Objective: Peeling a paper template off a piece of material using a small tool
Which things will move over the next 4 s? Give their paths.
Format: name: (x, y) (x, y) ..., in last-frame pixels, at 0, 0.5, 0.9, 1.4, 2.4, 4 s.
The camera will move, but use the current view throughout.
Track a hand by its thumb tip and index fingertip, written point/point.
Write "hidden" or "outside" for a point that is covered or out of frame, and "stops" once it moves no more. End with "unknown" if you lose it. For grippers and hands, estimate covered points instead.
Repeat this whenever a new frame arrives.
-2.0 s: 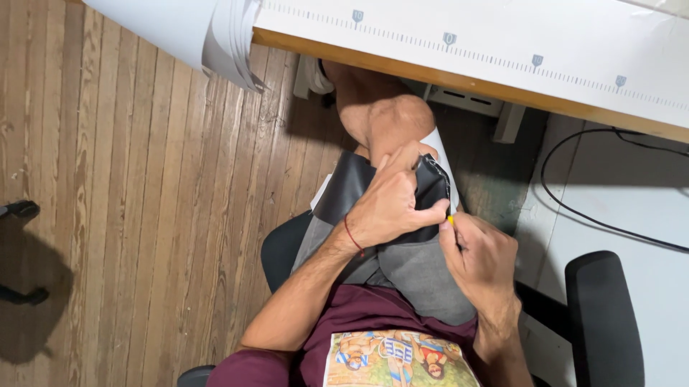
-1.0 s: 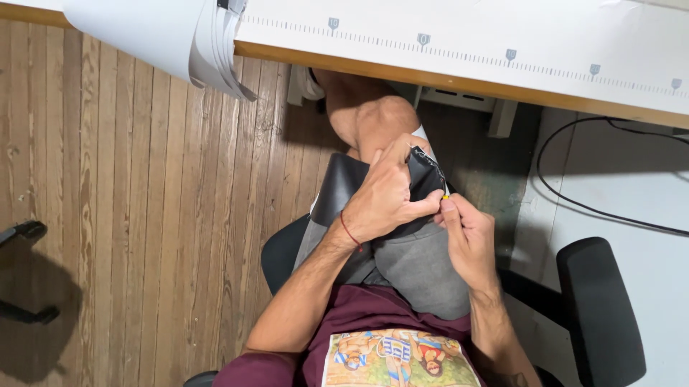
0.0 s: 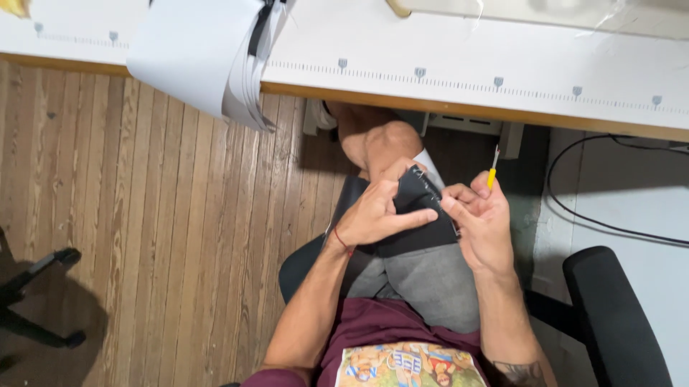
yellow-handled seam ripper: (492, 174) (508, 190) (513, 189) (486, 193) (449, 227) hidden
stitched black and white material piece: (418, 198) (417, 199) (417, 204) (414, 206) (418, 202) (481, 225)
left hand: (434, 217)/(432, 197) (440, 216)/(420, 176) (446, 219)/(421, 177) (432, 220)/(417, 179) (440, 216)/(422, 173) outside
right hand: (446, 199)/(480, 194) (442, 217)/(492, 207) (451, 207)/(492, 205) (446, 211)/(472, 212) (446, 230)/(453, 245) (574, 180)/(560, 162)

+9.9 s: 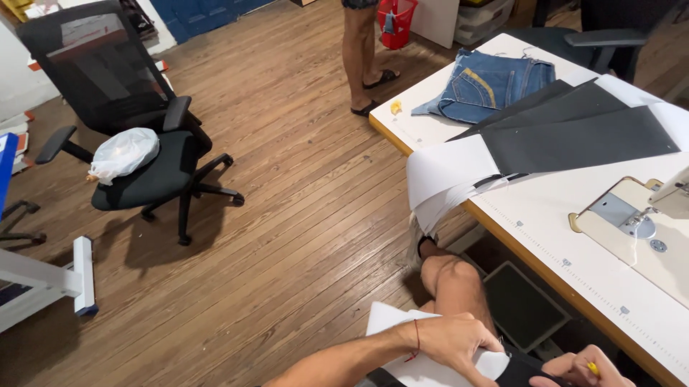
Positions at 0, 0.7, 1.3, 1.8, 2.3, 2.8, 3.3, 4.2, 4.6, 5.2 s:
yellow-handled seam ripper: (593, 369) (495, 272) (490, 313) (471, 357) (467, 357) (463, 360) (464, 355) (459, 357) (463, 359) (466, 357)
stitched black and white material piece: (504, 365) (453, 332) (451, 331) (466, 336) (468, 342) (465, 337) (467, 338) stops
left hand: outside/(486, 374) (453, 335)/(436, 331) (450, 347)/(441, 345) (454, 330)/(451, 336) (454, 336)/(445, 337) (454, 335)/(439, 338) (456, 339)/(441, 341) (457, 335)/(448, 332) (456, 327)/(446, 335) (460, 330)/(452, 337)
right hand: (525, 370)/(583, 386) (472, 279)/(490, 293) (493, 315)/(478, 328) (473, 357)/(467, 374) (464, 351)/(468, 376) (464, 361)/(465, 384) (464, 354)/(464, 377) (452, 354)/(467, 385) (461, 357)/(466, 386) (465, 354)/(467, 382)

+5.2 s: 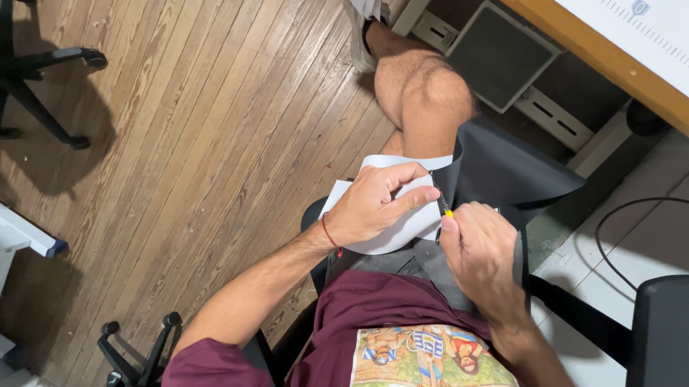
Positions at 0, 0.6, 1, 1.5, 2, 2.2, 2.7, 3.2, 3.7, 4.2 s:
yellow-handled seam ripper: (449, 214) (452, 212) (461, 218) (524, 222) (513, 179) (514, 175) (508, 167) (525, 203) (442, 233) (447, 228)
stitched black and white material piece: (454, 189) (451, 193) (452, 193) (451, 210) (450, 219) (450, 222) (450, 221) (449, 212) (455, 201) (456, 203)
left hand: (437, 187)/(427, 193) (434, 191)/(421, 189) (437, 205)/(418, 200) (436, 213)/(433, 202) (447, 204)/(434, 199) (442, 208)/(437, 207) (441, 208)/(431, 205) (434, 197)/(427, 196) (438, 204)/(431, 204) (439, 206)/(435, 206)
right hand: (448, 216)/(454, 238) (459, 216)/(458, 243) (472, 220)/(476, 254) (504, 216)/(510, 236) (457, 190)/(510, 198) (458, 193)/(502, 196) (455, 200)/(504, 186) (529, 211)/(507, 210) (445, 234)/(459, 263) (450, 231)/(462, 261)

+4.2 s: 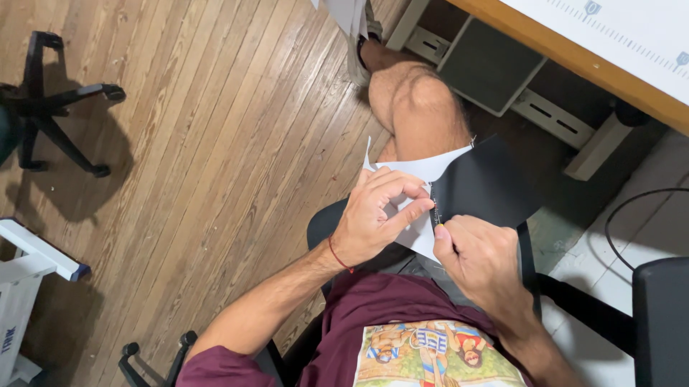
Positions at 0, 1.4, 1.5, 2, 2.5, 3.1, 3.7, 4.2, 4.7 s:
yellow-handled seam ripper: (440, 225) (479, 169) (484, 162) (478, 188) (457, 217) (467, 193) (479, 184) (523, 187) (460, 126)
stitched black and white material piece: (446, 200) (426, 211) (422, 213) (399, 203) (394, 191) (383, 199) (372, 181) (413, 246) (394, 260)
left hand: (430, 203)/(426, 204) (418, 202)/(407, 201) (410, 201)/(401, 198) (390, 179)/(383, 177) (377, 172)/(388, 164) (352, 169)/(353, 138) (305, 214)/(203, 198) (410, 255)/(409, 212) (377, 243)/(378, 234)
right hand: (442, 227)/(458, 256) (435, 193)/(469, 191) (429, 187)/(474, 179) (415, 229)/(473, 206) (423, 211)/(448, 225) (416, 195)/(459, 205) (456, 186)/(482, 201) (425, 211)/(502, 207) (418, 198)/(461, 161)

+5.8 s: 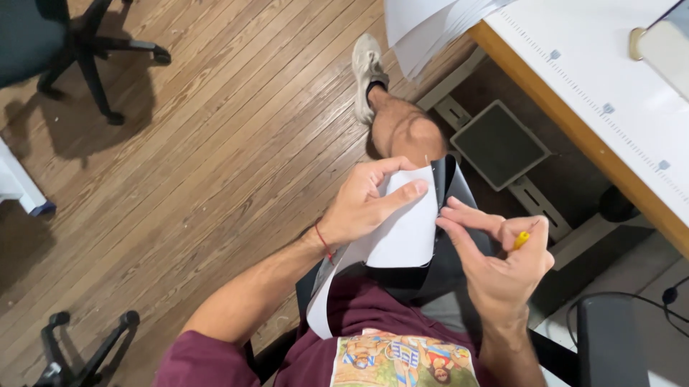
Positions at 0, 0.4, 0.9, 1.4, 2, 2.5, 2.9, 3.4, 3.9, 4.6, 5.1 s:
yellow-handled seam ripper: (522, 239) (517, 214) outside outside (638, 223) outside (586, 333) (603, 257) (649, 272) outside (560, 249)
stitched black and white material piece: (422, 231) (424, 226) (444, 230) (475, 223) (493, 213) (490, 220) (468, 211) (490, 205) (487, 210) (479, 205) (470, 193)
left hand: (422, 188)/(422, 190) (427, 191)/(428, 188) (433, 189)/(429, 195) (464, 179)/(457, 178) (503, 140)/(497, 140) (482, 158)/(481, 160) (455, 151)/(452, 153) (463, 159)/(457, 163) (463, 156)/(459, 161) (454, 149)/(457, 146) (469, 134)/(470, 130)
right hand: (442, 219)/(501, 250) (444, 209)/(494, 220) outside outside (527, 234)/(614, 228) (615, 237)/outside (494, 251)/(531, 294) (499, 217)/(580, 254) (542, 233)/(618, 272) (577, 241)/(646, 235) (498, 221)/(542, 252)

